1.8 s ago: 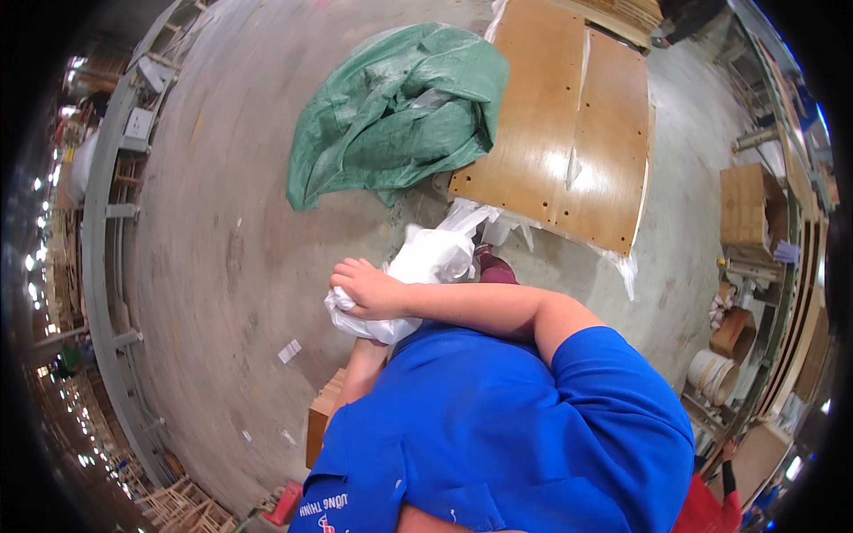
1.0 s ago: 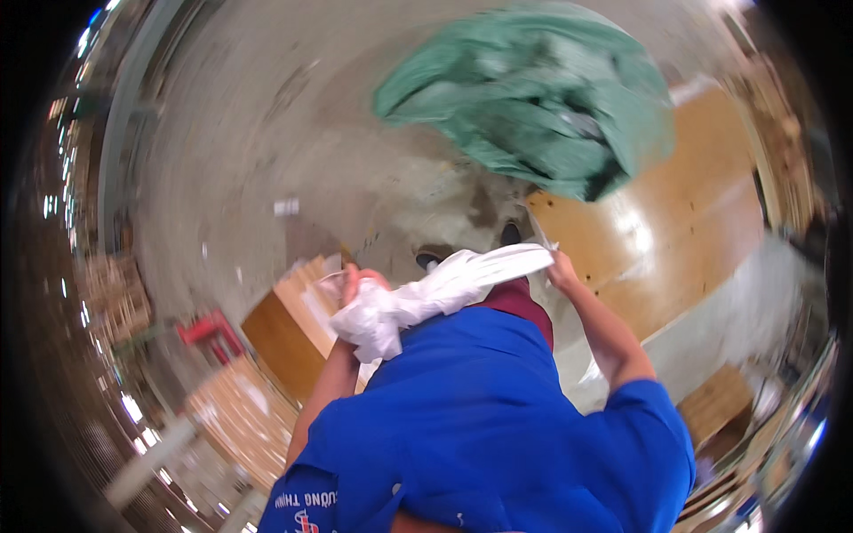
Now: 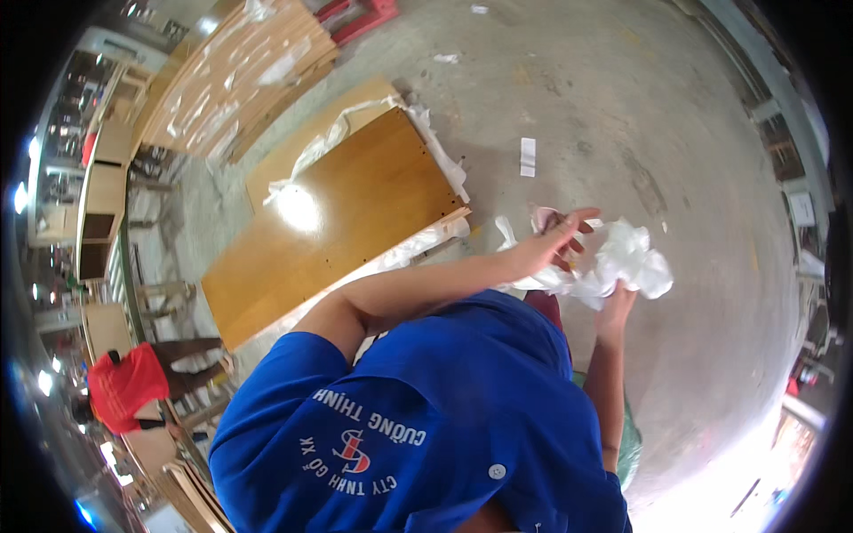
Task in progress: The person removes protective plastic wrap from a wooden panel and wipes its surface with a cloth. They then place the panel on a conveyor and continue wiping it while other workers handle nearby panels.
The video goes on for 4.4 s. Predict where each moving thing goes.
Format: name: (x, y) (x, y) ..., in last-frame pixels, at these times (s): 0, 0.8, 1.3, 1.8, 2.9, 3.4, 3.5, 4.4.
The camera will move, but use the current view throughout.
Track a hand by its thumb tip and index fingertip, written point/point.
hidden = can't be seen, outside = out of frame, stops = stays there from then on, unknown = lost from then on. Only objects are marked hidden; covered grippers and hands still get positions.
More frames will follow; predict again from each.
bundle of white plastic wrap: (620, 263) (530, 103) (417, 128) (434, 133) (318, 155) (394, 121) (420, 103) (394, 180)
long white plastic wrap sheet: (340, 133) (340, 133) (340, 133) (340, 133) (264, 169) (300, 140) (312, 143) hidden
glossy brown wooden panel: (333, 224) (333, 224) (335, 223) (341, 241) (359, 243) (366, 231) (371, 221) (322, 162)
small pinkish cloth: (546, 221) (441, 272) (456, 246) (477, 277) (502, 267) (486, 270) (477, 264) (421, 161)
left hand: (571, 218)/(589, 218) (434, 258)/(446, 250) (443, 238)/(455, 236) (460, 276)/(465, 269) (490, 271)/(482, 258) (477, 270)/(471, 254) (468, 260)/(461, 244) (405, 152)/(405, 140)
right hand: (616, 267)/(626, 251) (506, 109)/(511, 104) (395, 130)/(391, 119) (415, 145)/(417, 142) (306, 179)/(303, 178) (384, 145)/(385, 148) (438, 128)/(438, 131) (407, 179)/(397, 182)

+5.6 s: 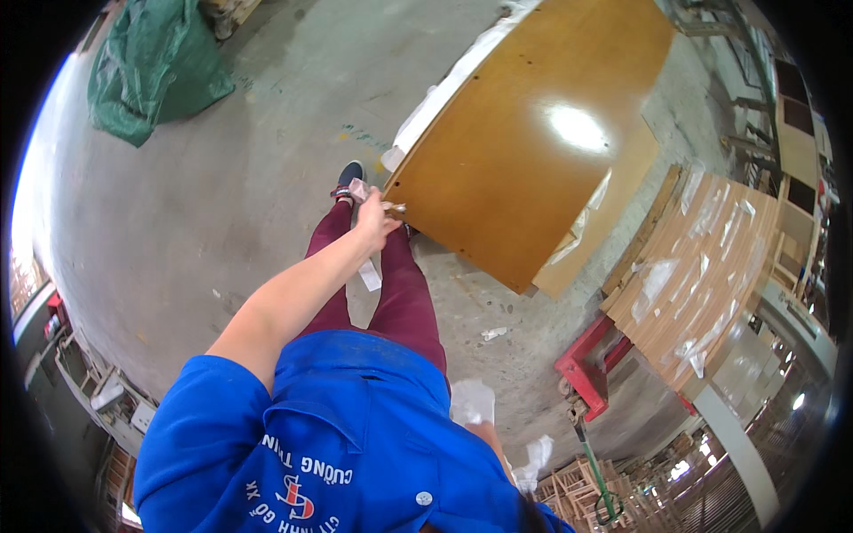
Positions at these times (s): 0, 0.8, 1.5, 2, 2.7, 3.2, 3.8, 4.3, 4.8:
bundle of white plastic wrap: (475, 404) (245, 117) (86, 78) outside (125, 68) (138, 83) (116, 65) stops
glossy brown wooden panel: (533, 147) (594, 63) stops
green woven sack: (153, 67) (153, 67) (153, 67) (153, 67) (120, 41) (97, 70) (138, 44) (135, 33) (135, 33)
small pinkish cloth: (363, 193) (173, 144) hidden (112, 38) hidden hidden (67, 109) hidden hidden
left hand: (377, 188)/(387, 198) (179, 119)/(204, 102) unknown
right hand: (465, 424)/(477, 420) (222, 153)/(217, 118) (190, 24)/(192, 33) outside (94, 62)/(96, 61) (118, 56)/(119, 55) unknown

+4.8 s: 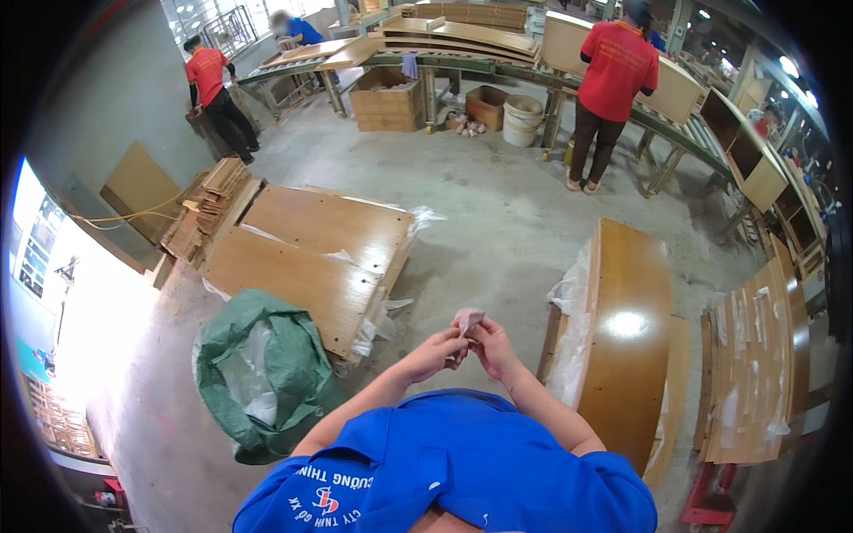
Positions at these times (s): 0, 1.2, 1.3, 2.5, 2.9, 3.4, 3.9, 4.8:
small pinkish cloth: (467, 321) (542, 145) (539, 126) (536, 83) (520, 80) (498, 62) (471, 49) (444, 46)
left hand: (464, 343)/(469, 344) (530, 147)/(531, 154) (529, 130)/(529, 137) (529, 81)/(533, 91) (516, 83)/(514, 89) (494, 62)/(498, 67) (472, 52)/(475, 56) (444, 50)/(445, 52)
right hand: (470, 325)/(460, 321) (545, 152)/(541, 150) (540, 135)/(536, 133) (538, 84)/(534, 83) (521, 82)/(521, 81) (500, 64)/(498, 63) (476, 52)/(474, 51) (448, 46)/(447, 46)

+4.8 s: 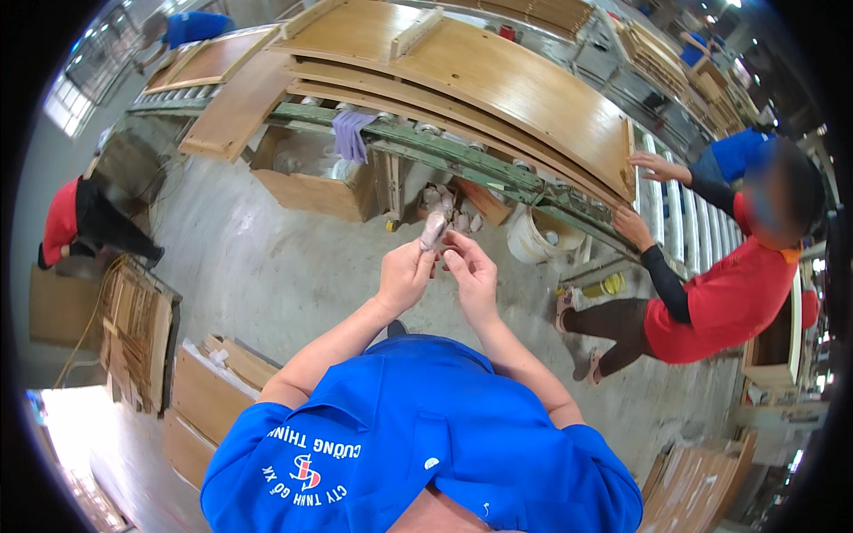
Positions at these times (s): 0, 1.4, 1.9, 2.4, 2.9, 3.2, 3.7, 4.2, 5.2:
small pinkish cloth: (436, 227) (557, 219) (638, 236) (622, 223) (616, 217) (622, 216) (622, 209) (620, 220) (648, 198)
left hand: (434, 252)/(436, 251) (555, 223)/(555, 253) (448, 245)/(435, 250) (439, 211)/(427, 215) (433, 205)/(421, 208) (430, 199)/(420, 202) (444, 204)/(436, 205) (482, 185)/(478, 191) (564, 144)/(569, 134)
right hand: (451, 254)/(446, 239) (569, 228)/(563, 221) (636, 242)/(641, 232) (624, 231)/(621, 223) (620, 224)/(621, 216) (626, 222)/(628, 214) (626, 214)/(629, 208) (624, 226)/(628, 221) (648, 202)/(650, 194)

